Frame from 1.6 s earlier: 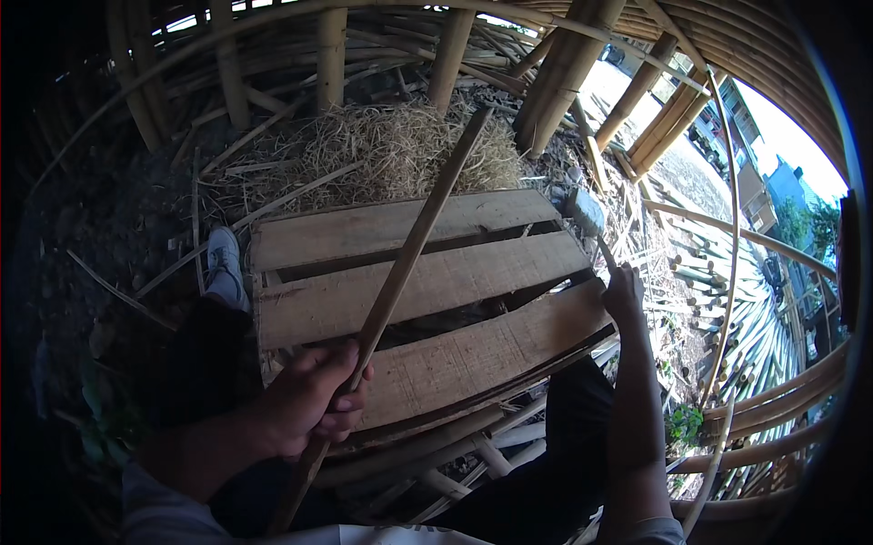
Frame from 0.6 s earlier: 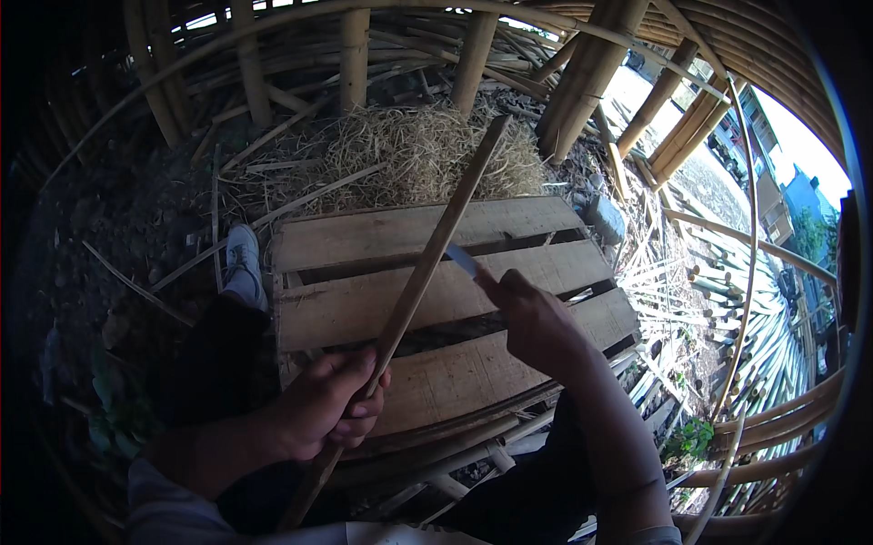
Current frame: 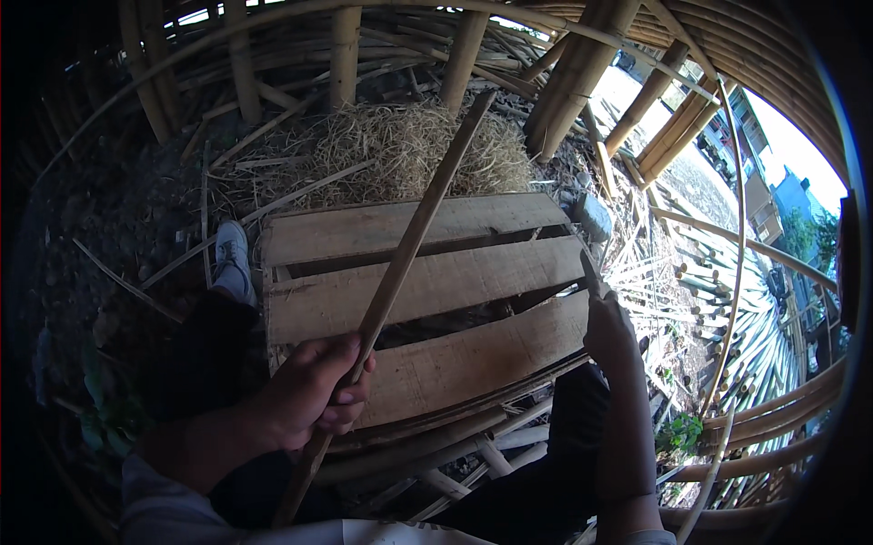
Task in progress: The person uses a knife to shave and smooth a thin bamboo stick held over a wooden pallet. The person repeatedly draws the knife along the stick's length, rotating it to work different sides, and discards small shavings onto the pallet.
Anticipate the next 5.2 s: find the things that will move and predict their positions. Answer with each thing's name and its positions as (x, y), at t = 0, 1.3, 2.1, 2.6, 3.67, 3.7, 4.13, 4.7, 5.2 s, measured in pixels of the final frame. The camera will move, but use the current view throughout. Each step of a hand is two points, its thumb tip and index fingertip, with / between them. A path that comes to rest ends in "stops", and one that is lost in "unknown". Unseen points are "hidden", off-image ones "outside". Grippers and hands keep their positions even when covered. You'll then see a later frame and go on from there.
thin bamboo stick: (387, 294) (385, 291) (439, 364) (438, 352) (460, 344) (459, 346) (433, 354) (429, 354) (416, 355)
pink-handled knife: (596, 287) (558, 351) (449, 363) (434, 366) (498, 258) (494, 259) (470, 277) (470, 281) (454, 283)
left hand: (353, 333)/(367, 369) (352, 334)/(366, 366) (410, 386)/(412, 417) (395, 406)/(403, 429) (427, 399)/(439, 416) (425, 400)/(435, 419) (287, 251)/(271, 281) (221, 300)/(206, 296) (190, 286)/(186, 284)
right hand: (603, 319)/(596, 287) (595, 374)/(564, 349) (453, 378)/(454, 372) (423, 370)/(444, 385) (497, 272)/(501, 296) (492, 275)/(499, 298) (478, 291)/(486, 309) (471, 295)/(488, 309) (454, 294)/(469, 308)

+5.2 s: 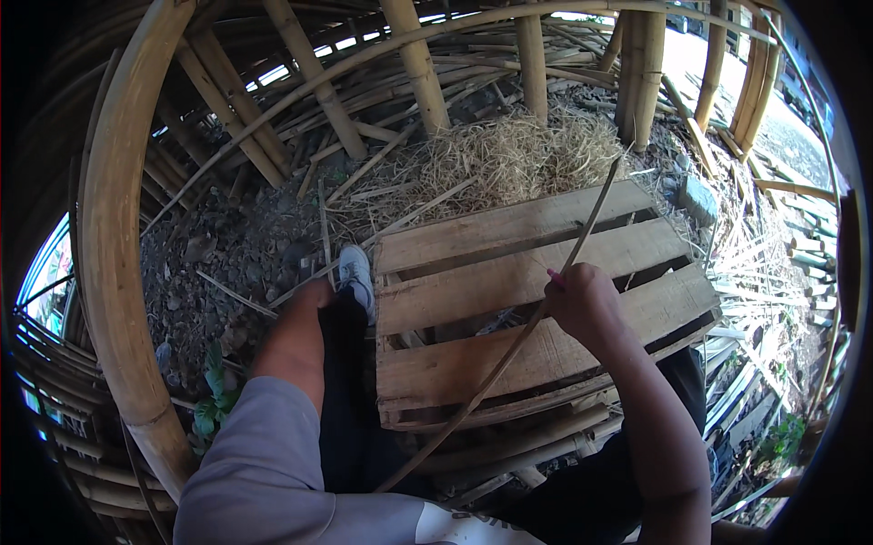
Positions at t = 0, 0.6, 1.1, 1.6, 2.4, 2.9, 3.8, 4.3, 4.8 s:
thin bamboo stick: (518, 342) (536, 313) (539, 304) (542, 321) (526, 336) (523, 338) (520, 342) stops
pink-handled knife: (552, 274) (563, 244) (566, 247) (597, 230) (589, 241) (587, 247) (584, 251) (559, 264) (560, 274)
left hand: (328, 297)/(324, 296) (502, 275)/(484, 308) (507, 342)/(506, 375) (505, 384)/(515, 372) (501, 383)/(510, 348) (498, 381)/(509, 349) (495, 373)/(503, 353) stops
right hand: (552, 284)/(568, 297) (563, 273)/(571, 290) (568, 259)/(578, 287) (592, 240)/(612, 266) (596, 240)/(613, 266) (596, 244)/(614, 281) (592, 251)/(608, 294) (567, 263)/(597, 300) (564, 274)/(586, 302)

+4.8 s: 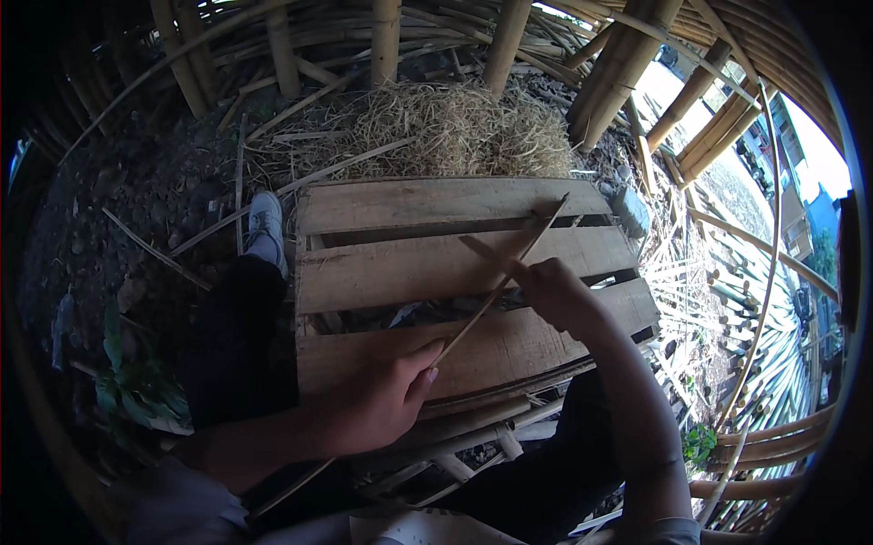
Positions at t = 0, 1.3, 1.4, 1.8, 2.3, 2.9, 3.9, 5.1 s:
thin bamboo stick: (456, 341) (457, 342) (456, 341) (455, 342) (456, 345) (462, 345) (471, 329) (450, 324)
pink-handled knife: (499, 262) (525, 252) (497, 274) (505, 265) (475, 280) (455, 323) (554, 246) (535, 243)
left hand: (434, 373)/(439, 347) (440, 377)/(445, 347) (438, 373)/(443, 346) (435, 380)/(435, 355) (436, 381)/(442, 352) (441, 385)/(451, 351) (437, 375)/(425, 393) (426, 363)/(431, 318)
right hand: (506, 264)/(521, 295) (526, 262)/(535, 292) (511, 278)/(521, 311) (521, 261)/(537, 302) (488, 285)/(508, 311) (473, 329)/(491, 353) (559, 247)/(560, 288) (548, 250)/(551, 250)

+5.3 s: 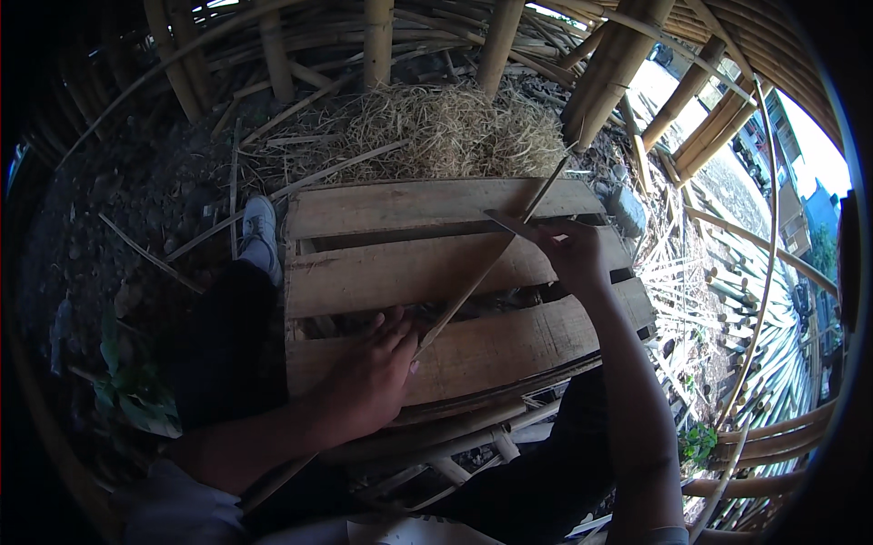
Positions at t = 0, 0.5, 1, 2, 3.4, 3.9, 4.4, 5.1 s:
pink-handled knife: (527, 233) (528, 222) (528, 222) (520, 224) (511, 244) (510, 249) (495, 256) (500, 252)
right hand: (539, 235)/(540, 233) (537, 226)/(539, 228) (533, 230)/(545, 250) (522, 225)/(538, 253) (514, 245)/(536, 280) (511, 249)/(534, 285) (503, 260)/(526, 296) (501, 252)/(527, 287)

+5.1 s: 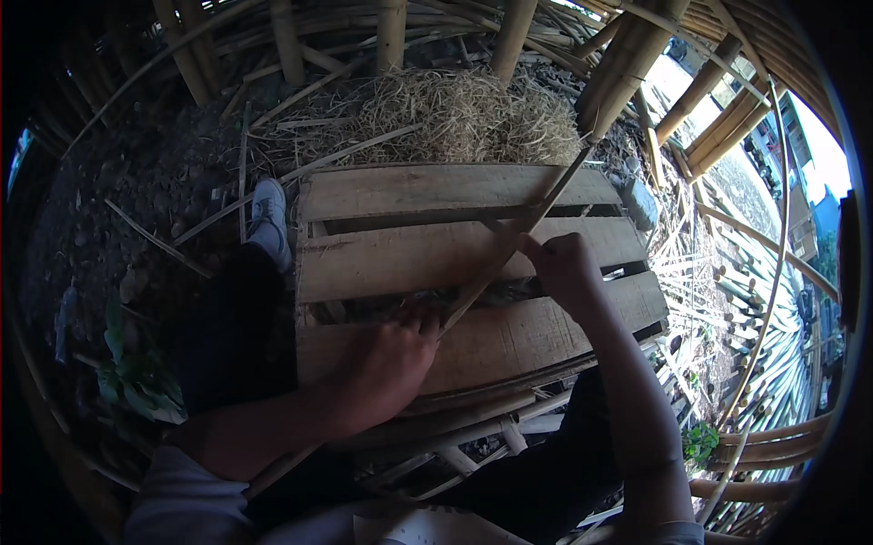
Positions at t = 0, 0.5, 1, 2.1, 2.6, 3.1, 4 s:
pink-handled knife: (518, 240) (525, 236) (519, 238) (486, 255) (508, 242) (524, 233) (486, 262)
right hand: (519, 240)/(544, 276) (524, 237)/(545, 274) (523, 240)/(540, 275) (505, 255)/(521, 278) (515, 256)/(525, 274) (516, 255)/(524, 268) (516, 273)/(505, 257)

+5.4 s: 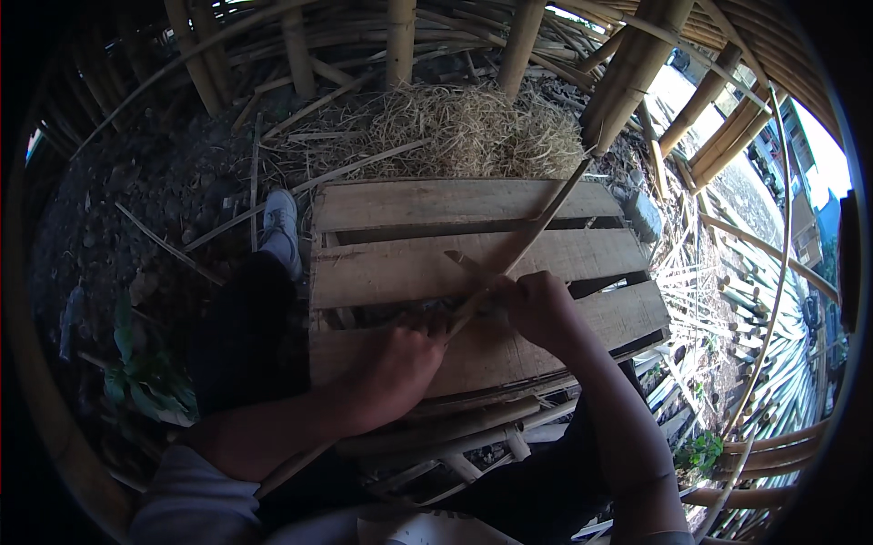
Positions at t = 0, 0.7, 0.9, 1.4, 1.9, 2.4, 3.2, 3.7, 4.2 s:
thin bamboo stick: (464, 317) (467, 317) (467, 316) (458, 328) (427, 338) (449, 321) (491, 327) (498, 316) (496, 319)
pink-handled knife: (486, 277) (503, 269) (481, 284) (480, 273) (461, 260) (487, 251) (538, 252) (551, 253) (543, 253)
left hand: (428, 353)/(434, 326) (426, 355)/(436, 324) (431, 355)/(437, 328) (450, 332)/(410, 338) (250, 256)/(244, 252) (273, 228)/(257, 240) (455, 375)/(460, 335) (454, 362)/(458, 328) (450, 362)/(458, 323)
right hand: (508, 276)/(523, 292) (513, 288)/(521, 283) (497, 296)/(509, 304) (477, 298)/(484, 316) (464, 288)/(477, 301) (485, 276)/(490, 291) (549, 262)/(555, 282) stops

